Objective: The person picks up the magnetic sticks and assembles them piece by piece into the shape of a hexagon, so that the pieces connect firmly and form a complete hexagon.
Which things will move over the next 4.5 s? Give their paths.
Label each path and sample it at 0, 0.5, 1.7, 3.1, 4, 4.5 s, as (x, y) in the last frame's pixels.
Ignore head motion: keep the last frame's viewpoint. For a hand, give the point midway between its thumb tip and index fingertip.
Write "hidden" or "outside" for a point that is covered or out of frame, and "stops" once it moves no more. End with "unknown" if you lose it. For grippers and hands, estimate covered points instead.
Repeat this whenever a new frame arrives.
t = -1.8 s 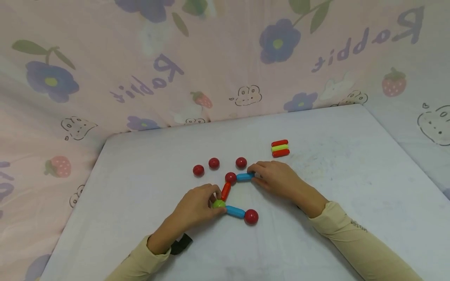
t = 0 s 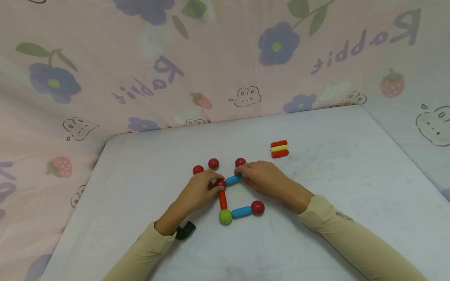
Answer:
red magnetic ball: (240, 162) (240, 164) (241, 174) (237, 171) stops
left hand: (226, 187) (221, 192) (218, 193) stops
right hand: (241, 180) (245, 166) (241, 178) (239, 175) (222, 160) (231, 160)

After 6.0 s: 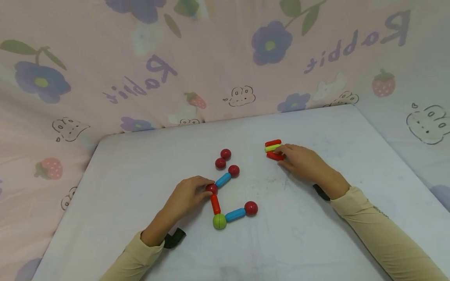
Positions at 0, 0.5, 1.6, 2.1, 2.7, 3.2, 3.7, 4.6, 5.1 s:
magnetic stick and ball assembly: (215, 204) (215, 204) (215, 205) (216, 208) (222, 212) (226, 216) (226, 218) (232, 220) (237, 217)
blue magnetic stick: (223, 180) (223, 180) (223, 180) (223, 180) (223, 184) (220, 187) (218, 191) (214, 198) (214, 200)
red magnetic ball: (233, 170) (233, 170) (233, 170) (233, 170) (230, 171) (224, 175) (221, 176) (211, 182) (209, 186)
red magnetic stick: (275, 156) (275, 158) (256, 166) (244, 171) (244, 172) (237, 173) (234, 173) (222, 175) (217, 176)
left hand: (214, 190) (214, 191) (212, 192) (213, 194) (222, 200) (222, 206) (219, 183) (216, 185) (211, 188)
right hand: (281, 160) (282, 161) (260, 170) (248, 175) (249, 175) (249, 175) (249, 189) (253, 196) (251, 188)

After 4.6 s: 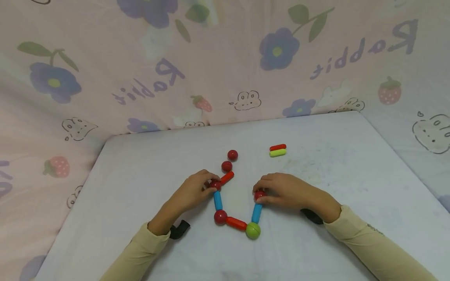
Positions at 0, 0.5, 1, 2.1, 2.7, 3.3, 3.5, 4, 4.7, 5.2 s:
magnetic stick and ball assembly: (236, 223) (241, 221) (241, 221) (241, 221) (241, 221) (242, 221) (242, 221) (241, 221) (246, 214) (247, 215)
red magnetic ball: (216, 185) (213, 188) (213, 189) (213, 189) (213, 189) (213, 189) (213, 189) (211, 190) stops
red magnetic stick: (226, 178) (222, 179) (222, 179) (222, 179) (222, 179) (222, 179) (222, 179) (222, 179) (218, 179) (218, 181)
left hand: (220, 187) (216, 190) (216, 191) (216, 191) (216, 191) (215, 191) (215, 191) (215, 196) (214, 193) (211, 170)
right hand: (258, 200) (256, 192) (242, 173) (234, 172) (234, 172) (234, 172) (235, 171) (257, 173) (263, 178) (280, 156)

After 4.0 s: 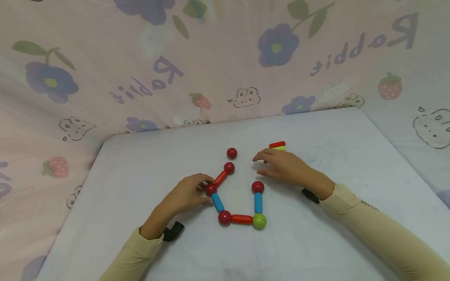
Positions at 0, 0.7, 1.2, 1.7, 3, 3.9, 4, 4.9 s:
yellow-green magnetic stick: (279, 148) (279, 148) (277, 150) (278, 156) (259, 156) (246, 160) (245, 160) (239, 164)
left hand: (215, 194) (214, 192) (211, 168) (226, 166) stops
right hand: (257, 171) (263, 176) (280, 153) (280, 158) (261, 160) (249, 162) (247, 163) (241, 167)

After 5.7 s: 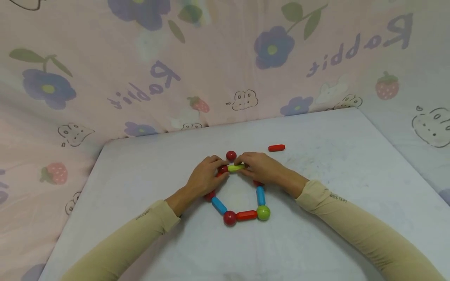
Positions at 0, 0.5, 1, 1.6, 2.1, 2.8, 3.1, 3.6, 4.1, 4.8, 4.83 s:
magnetic stick and ball assembly: (246, 215) (246, 215) (246, 215) (247, 216) (247, 216) (246, 216) (246, 215) (246, 216) (247, 214) (265, 200) (267, 201)
blue magnetic stick: (219, 206) (219, 206) (219, 206) (219, 206) (219, 206) (219, 206) (219, 206) (219, 206) (219, 206) (239, 210) (240, 211)
red magnetic ball: (210, 196) (210, 196) (210, 196) (210, 196) (210, 196) (210, 196) (210, 196) (210, 196) (210, 196) (222, 208) (224, 209)
red magnetic ball: (222, 169) (221, 169) (220, 169) (220, 170) (220, 170) (219, 169) (219, 168) (220, 168) (219, 168) (216, 176) (217, 177)
red magnetic ball: (231, 156) (231, 156) (231, 156) (235, 156) (233, 159) (245, 160) (248, 164) (247, 164) (246, 164) (236, 162) (236, 163)
yellow-green magnetic stick: (236, 167) (233, 168) (233, 168) (233, 168) (233, 168) (233, 168) (233, 168) (233, 168) (233, 168) (228, 169) (227, 171)
right hand: (239, 170) (246, 165) (241, 155) (238, 158) (236, 161) (248, 163) (250, 166) (249, 167) (259, 180) (266, 164) (267, 164)

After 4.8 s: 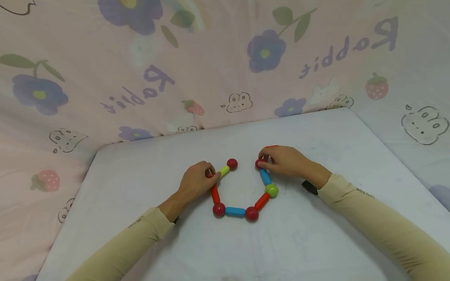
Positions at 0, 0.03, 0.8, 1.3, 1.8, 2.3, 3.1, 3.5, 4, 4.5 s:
red magnetic stick: (273, 146) (273, 146) (272, 149) (273, 151) (275, 152) (273, 146) (256, 153) (250, 155) (246, 159) (244, 163)
left hand: (218, 176) (218, 176) (231, 160) (235, 167) stops
right hand: (262, 166) (262, 165) (274, 151) (276, 154) (278, 155) (276, 150) (258, 156) (253, 157) (248, 162) (246, 165)

